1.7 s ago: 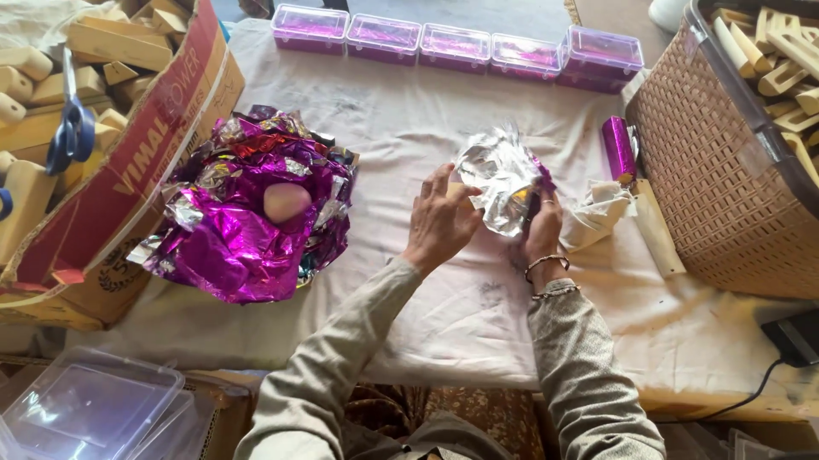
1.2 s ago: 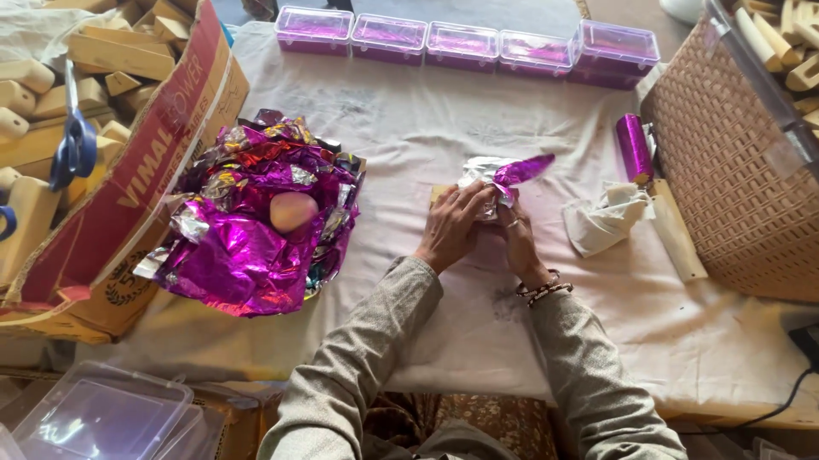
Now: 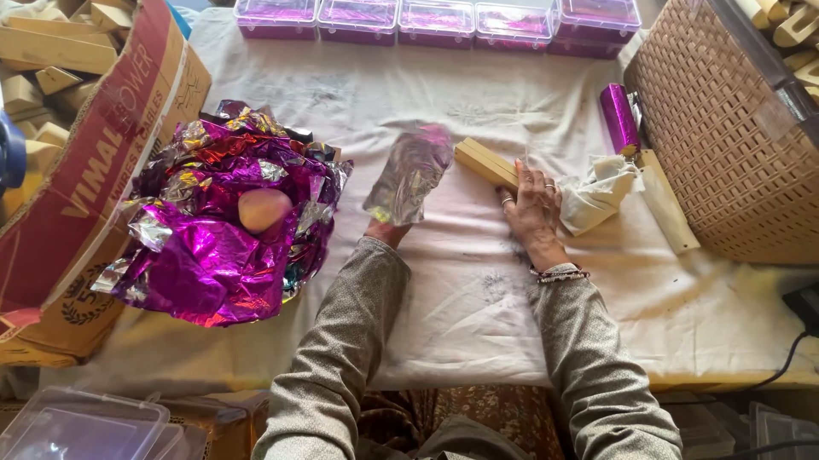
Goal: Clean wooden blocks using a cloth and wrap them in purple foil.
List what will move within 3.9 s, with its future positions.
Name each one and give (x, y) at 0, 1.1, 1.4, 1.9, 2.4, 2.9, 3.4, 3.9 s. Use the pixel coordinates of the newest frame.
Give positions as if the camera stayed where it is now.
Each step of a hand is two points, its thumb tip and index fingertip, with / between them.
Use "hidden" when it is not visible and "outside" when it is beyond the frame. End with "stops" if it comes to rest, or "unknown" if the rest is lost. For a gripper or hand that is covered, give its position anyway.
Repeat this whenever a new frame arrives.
purple and silver foil sheet: (409, 175) (335, 129) (429, 151) (459, 162) (466, 184) (461, 161) stops
tan wooden block: (489, 164) (477, 160) (486, 162) (459, 163) (504, 158) (458, 185) (464, 197) (467, 199)
left hand: (413, 170)/(411, 160) (393, 163)/(406, 152) (441, 200)/(452, 197) (470, 239)/(482, 229) (456, 221)/(440, 172) (442, 186)/(397, 140) (461, 218)/(453, 186) (439, 213)/(450, 200)
right hand: (499, 194)/(520, 161) (476, 192)/(486, 161) (499, 194)/(507, 156) (489, 189)/(497, 160) (515, 186)/(530, 159) (482, 204)/(477, 176) (476, 212)/(471, 185) (468, 214)/(469, 182)

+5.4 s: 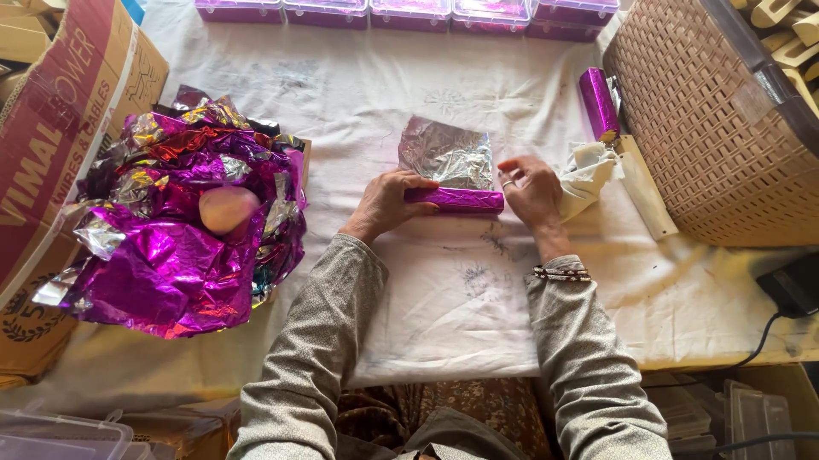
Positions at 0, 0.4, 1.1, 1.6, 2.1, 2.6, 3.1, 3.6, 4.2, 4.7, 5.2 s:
purple and silver foil sheet: (448, 166) (446, 164) (449, 170) (448, 167) (444, 177) (444, 177) (443, 180) (445, 187) stops
left hand: (435, 207)/(437, 183) (433, 199)/(429, 181) (424, 181)/(422, 178) (415, 203)/(421, 177) (415, 183)/(411, 178) (422, 197)/(422, 178) (418, 183)/(420, 175) (420, 181)/(420, 176) (416, 189)/(420, 176) (416, 181)/(414, 177) (416, 195)/(421, 176)
right hand: (494, 175)/(495, 171) (469, 200)/(466, 184) (477, 186)/(470, 175) (474, 208)/(467, 180) (475, 187)/(471, 183) (473, 198)/(468, 182) (475, 189)/(467, 177) (479, 186)/(471, 176) (476, 194)/(470, 179) (477, 183)/(475, 180) (475, 196)/(468, 180)

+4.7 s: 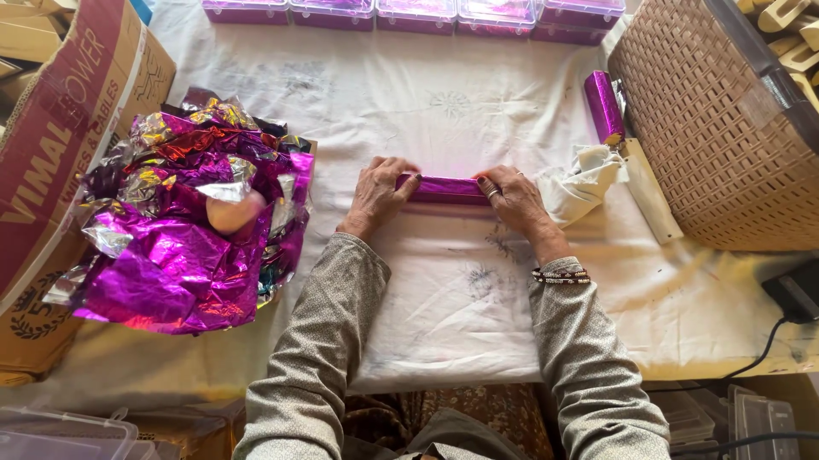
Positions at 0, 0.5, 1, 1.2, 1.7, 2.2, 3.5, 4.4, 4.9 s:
right hand: (479, 182)/(477, 180) (476, 196)/(470, 180) (475, 184)/(470, 178) (477, 181)/(471, 177) (476, 196)/(470, 177) (476, 180)/(477, 173) (470, 194)/(470, 165) (480, 193)/(472, 165) (478, 199)/(465, 174)

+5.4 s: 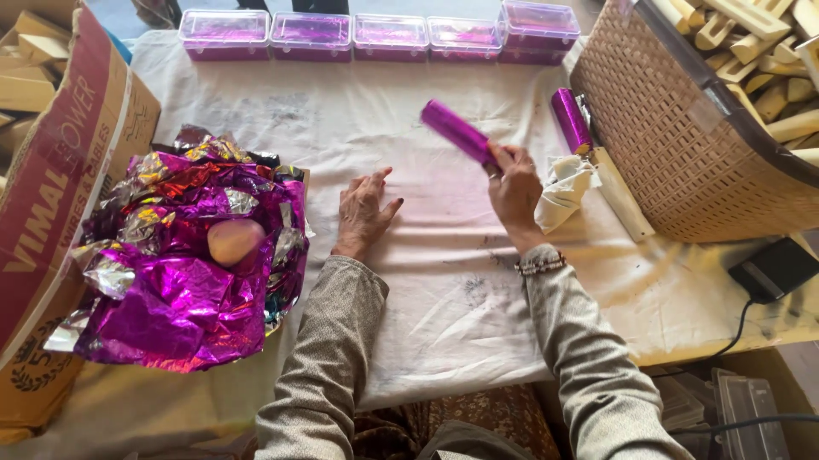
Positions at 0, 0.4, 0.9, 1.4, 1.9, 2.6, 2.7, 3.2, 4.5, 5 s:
purple and silver foil sheet: (458, 133) (564, 111) (558, 124) (560, 130) stops
tan wooden block: (458, 133) (564, 111) (558, 124) (560, 130) stops
white cloth rag: (564, 190) (564, 190) (564, 190) (560, 225) (586, 210) (573, 216) (573, 216) (569, 214) (575, 212) (581, 218)
pale slotted wooden block: (623, 195) (623, 195) (623, 195) (623, 195) (623, 195) (623, 195) (623, 195) (623, 195) (609, 172) (621, 184)
yellow slotted wooden block: hidden hidden (588, 189) (588, 189) (588, 189) (588, 189) (588, 189) (588, 189) (589, 176) (600, 165)
left hand: (402, 205)/(389, 169) (402, 203)/(395, 176) (402, 204)/(398, 186) (398, 204)/(394, 187) stops
right hand: (489, 167)/(493, 144) (560, 142)/(575, 130) (555, 151)/(581, 140) (567, 192)/(584, 193) (604, 198)/(624, 183) (598, 190)/(606, 191) (600, 188)/(613, 186) (577, 189)/(603, 192) (599, 181)/(615, 186) (603, 198)/(626, 189)

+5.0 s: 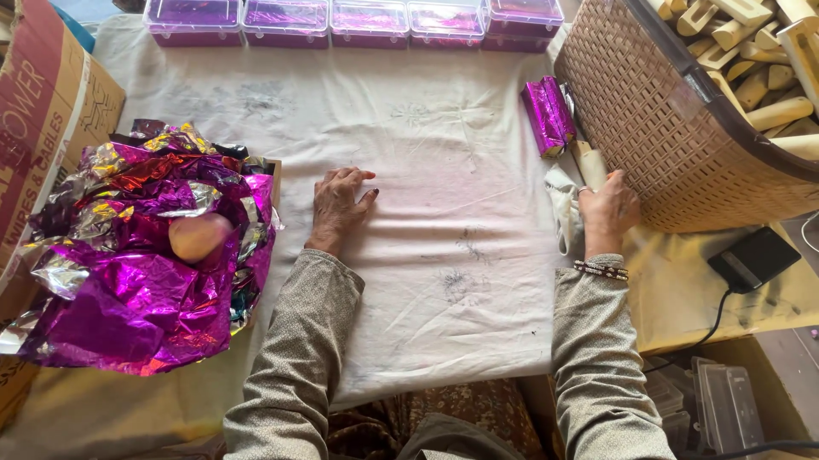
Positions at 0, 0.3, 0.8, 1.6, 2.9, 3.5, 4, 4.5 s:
white cloth rag: (563, 207) (550, 210) (571, 212) (562, 209) (556, 213) (590, 240) (606, 224) (606, 224)
pale slotted wooden block: (592, 169) (572, 145) (470, 173) (461, 173) (423, 196) (421, 203) (428, 198) (427, 198)
yellow slotted wooden block: (580, 153) (546, 126) (471, 196) (464, 196) (479, 201) (566, 172) (572, 188) (572, 188)
left hand: (377, 193)/(373, 177) (377, 194)/(373, 178) (377, 195)/(374, 178) (378, 193)/(374, 177) (413, 214)/(402, 175) (402, 207)/(397, 192) (405, 206)/(395, 199) (405, 209)/(394, 201)
right hand: (587, 188)/(609, 179) (567, 169)/(589, 157) (494, 173)/(490, 158) (481, 184)/(481, 159) (447, 196)/(450, 180) (572, 181)/(587, 166) (732, 70)/(753, 58) (725, 88)/(768, 93)

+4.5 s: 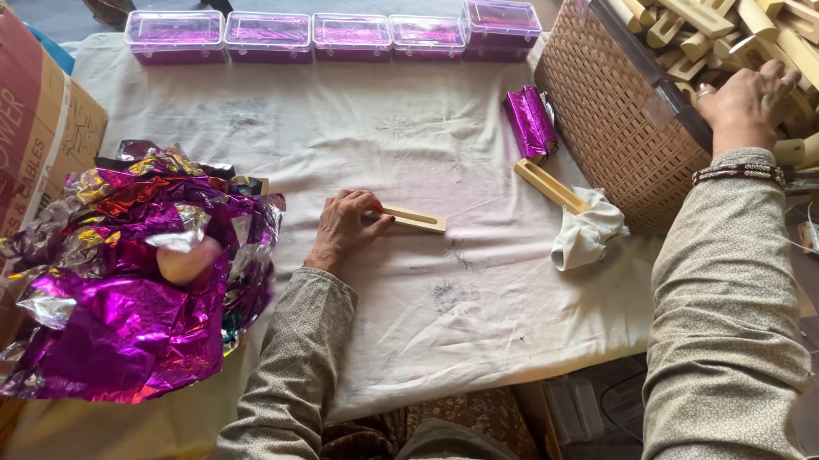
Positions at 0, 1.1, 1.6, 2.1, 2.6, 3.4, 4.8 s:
white cloth rag: (587, 231) (587, 231) (592, 215) (644, 222) (382, 204) (383, 207) (378, 212)
pale slotted wooden block: (407, 220) (411, 218) (412, 212) (390, 184) hidden hidden hidden
cream rounded wooden block: hidden (412, 180) (408, 192) (382, 175) (432, 201) (442, 206) (441, 203)
left hand: (390, 221)/(379, 213) (385, 204)/(381, 181) (393, 220)/(391, 192) (371, 197)/(362, 179) (387, 220)/(375, 168) (396, 223)/(383, 180) (396, 226)/(386, 209)
right hand: (697, 93)/(737, 97) (442, 177)/(435, 175) (560, 231)/(583, 200) (643, 207)/(653, 204) (388, 214)/(389, 201) (389, 217)/(392, 199) (399, 214)/(394, 197)

